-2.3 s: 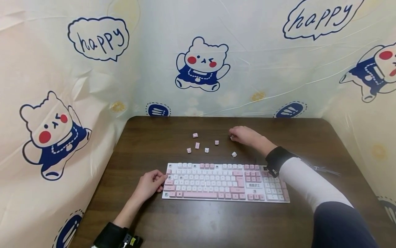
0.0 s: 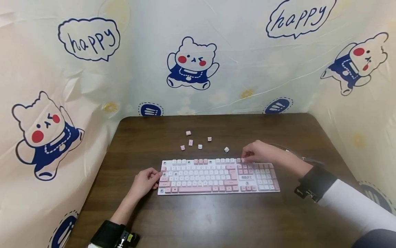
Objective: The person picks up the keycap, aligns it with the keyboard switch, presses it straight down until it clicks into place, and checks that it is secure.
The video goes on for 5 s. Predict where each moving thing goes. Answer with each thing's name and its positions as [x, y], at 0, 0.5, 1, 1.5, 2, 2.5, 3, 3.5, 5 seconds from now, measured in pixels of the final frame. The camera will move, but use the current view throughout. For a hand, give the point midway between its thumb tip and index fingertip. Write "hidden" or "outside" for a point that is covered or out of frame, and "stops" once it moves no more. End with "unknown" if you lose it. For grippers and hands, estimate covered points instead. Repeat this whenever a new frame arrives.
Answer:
pink arrow keycap: [243, 160] [248, 178] [247, 181] [247, 181] [247, 181] [247, 181] [248, 181] hidden [247, 180]
right hand: [237, 161] [243, 179] stops

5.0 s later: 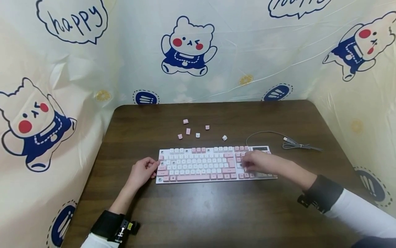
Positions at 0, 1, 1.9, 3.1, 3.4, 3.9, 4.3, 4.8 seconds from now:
right hand: [239, 171] [239, 169] [241, 169] [239, 165] [233, 156] [222, 142] stops

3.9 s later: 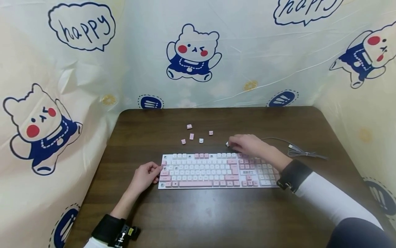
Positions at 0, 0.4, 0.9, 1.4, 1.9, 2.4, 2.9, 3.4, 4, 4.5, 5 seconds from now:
white keycap: [228, 144] [229, 144] [229, 146] [229, 146] [227, 144] [209, 146] [189, 155] [188, 156] hidden hidden hidden
right hand: [226, 148] [223, 146] [223, 147] [222, 148] [219, 146] [203, 149] [183, 156] [183, 155] [178, 151] [184, 156] [184, 156]

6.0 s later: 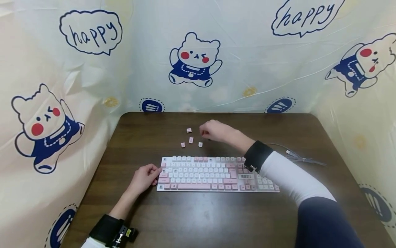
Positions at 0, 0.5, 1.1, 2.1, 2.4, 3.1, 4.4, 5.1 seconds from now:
pinkish-white keycap: [210, 136] [210, 136] [210, 137] [210, 151] [211, 158] [210, 159] hidden [212, 159]
right hand: [196, 137] [203, 136] [204, 139] [205, 153] [205, 158] [205, 160] [199, 159] [207, 160]

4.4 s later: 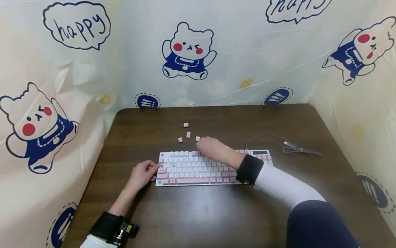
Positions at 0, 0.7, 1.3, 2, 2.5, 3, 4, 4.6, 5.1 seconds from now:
left hand: [152, 169] [153, 168] [152, 169] [152, 169] [152, 169] [153, 166] [177, 145] stops
right hand: [195, 152] [203, 154] [223, 150] [267, 155] [267, 157] stops

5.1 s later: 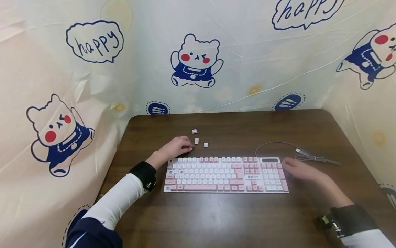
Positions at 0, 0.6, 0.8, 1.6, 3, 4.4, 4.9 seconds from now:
pink keycap: [191, 148] [174, 151] [172, 154] [170, 159] stops
left hand: [186, 150] [170, 151] [167, 153] [165, 159] [166, 158] [169, 152] [192, 147]

